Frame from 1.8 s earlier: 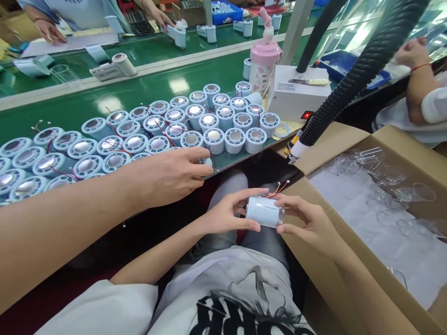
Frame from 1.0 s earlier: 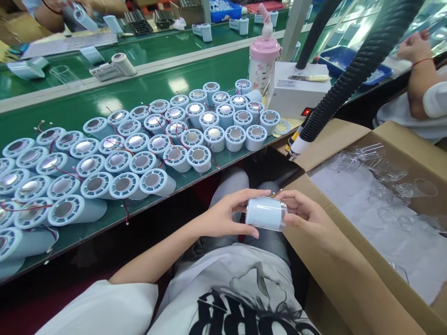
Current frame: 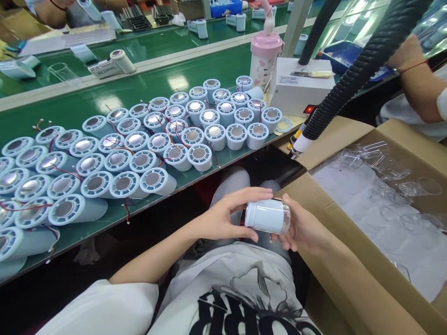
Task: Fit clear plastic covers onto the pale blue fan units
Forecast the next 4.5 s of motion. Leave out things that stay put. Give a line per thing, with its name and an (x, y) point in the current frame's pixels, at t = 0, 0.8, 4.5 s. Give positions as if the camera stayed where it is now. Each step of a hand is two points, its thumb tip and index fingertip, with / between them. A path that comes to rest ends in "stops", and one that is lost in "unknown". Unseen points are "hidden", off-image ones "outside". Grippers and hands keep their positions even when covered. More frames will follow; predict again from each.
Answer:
pale blue fan unit: (265, 216) (267, 215) (195, 78)
left hand: (260, 248)/(274, 198) (262, 247)/(272, 192) outside/(161, 3)
right hand: (277, 192)/(270, 222) (278, 235)/(276, 200) unknown

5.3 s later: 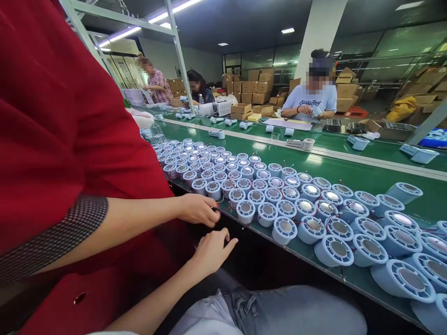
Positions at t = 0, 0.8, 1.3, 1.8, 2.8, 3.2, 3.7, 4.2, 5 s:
pale blue fan unit: hidden (237, 222) (287, 276) (305, 282) (313, 290) (312, 293) (315, 297) (317, 301) (319, 299)
clear plastic cover: hidden hidden (323, 287) (322, 299) (327, 306) (326, 307) (328, 313) (331, 317) (332, 315)
left hand: (233, 210)/(228, 215) (238, 227)/(239, 217) (302, 280)/(302, 285) (306, 320)/(323, 284) (303, 318)/(332, 280) (298, 321)/(332, 284) (302, 324)/(334, 287) (299, 323)/(335, 289) (309, 314)/(332, 281)

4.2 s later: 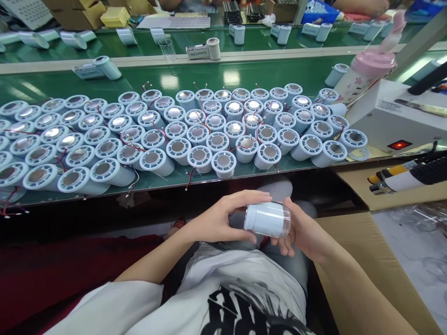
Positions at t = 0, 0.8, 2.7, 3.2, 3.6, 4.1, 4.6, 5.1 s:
pale blue fan unit: (265, 220) (266, 218) (171, 53) stops
pale blue fan unit: (156, 162) (156, 162) (156, 162) (151, 170) (182, 205) (236, 212) (252, 210) (254, 212)
clear plastic cover: hidden hidden hidden hidden hidden (261, 206) (264, 212) (266, 214)
left hand: (258, 247)/(274, 202) (264, 239)/(270, 194) (169, 99)/(154, 112) (158, 171)/(142, 161) (169, 189)/(188, 197) (248, 211)/(248, 206) (255, 235)/(261, 194) (254, 240)/(262, 190)
right hand: (280, 195)/(271, 229) (275, 238)/(275, 207) unknown

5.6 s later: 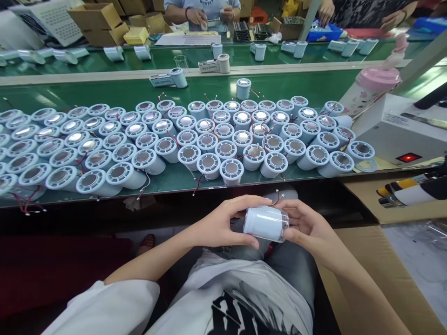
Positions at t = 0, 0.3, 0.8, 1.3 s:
right hand: (279, 231)/(274, 211) (280, 223)/(274, 211) (281, 203)/(272, 220) (280, 200)/(270, 242)

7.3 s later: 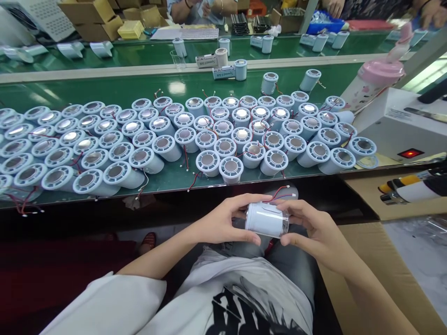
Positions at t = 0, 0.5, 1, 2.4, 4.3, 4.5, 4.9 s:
pale blue fan unit: (265, 220) (266, 220) (266, 220) (268, 224) (233, 72) stops
pale blue fan unit: (208, 163) (208, 163) (208, 163) (208, 163) (186, 173) (199, 187) (238, 233)
clear plastic cover: hidden hidden hidden hidden hidden (278, 229) (268, 207)
left hand: (264, 250)/(274, 200) (261, 252)/(275, 200) (260, 251)/(274, 200) (257, 244)/(271, 196) (193, 180)/(177, 169) (199, 192)/(204, 178) (257, 221)/(255, 230)
right hand: (277, 239)/(275, 211) (283, 223)/(276, 207) (282, 203)/(275, 213) (271, 238)/(264, 208) unknown

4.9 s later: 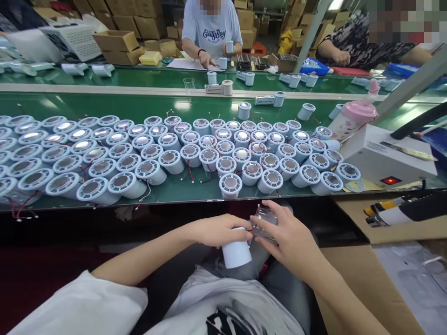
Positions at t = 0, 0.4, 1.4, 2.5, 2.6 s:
pale blue fan unit: (236, 249) (253, 234) (266, 236) (268, 240) (269, 238)
clear plastic cover: (265, 224) (269, 237) (277, 241) (278, 244) (280, 243)
left hand: (255, 237)/(253, 246) (263, 260)/(265, 222) (263, 267)/(274, 217) (260, 268)/(277, 221) (261, 268)/(277, 217)
right hand: (262, 235)/(252, 225) (268, 232)/(271, 248) (278, 255)/(277, 232) (284, 220)/(274, 237) (286, 220)/(273, 237)

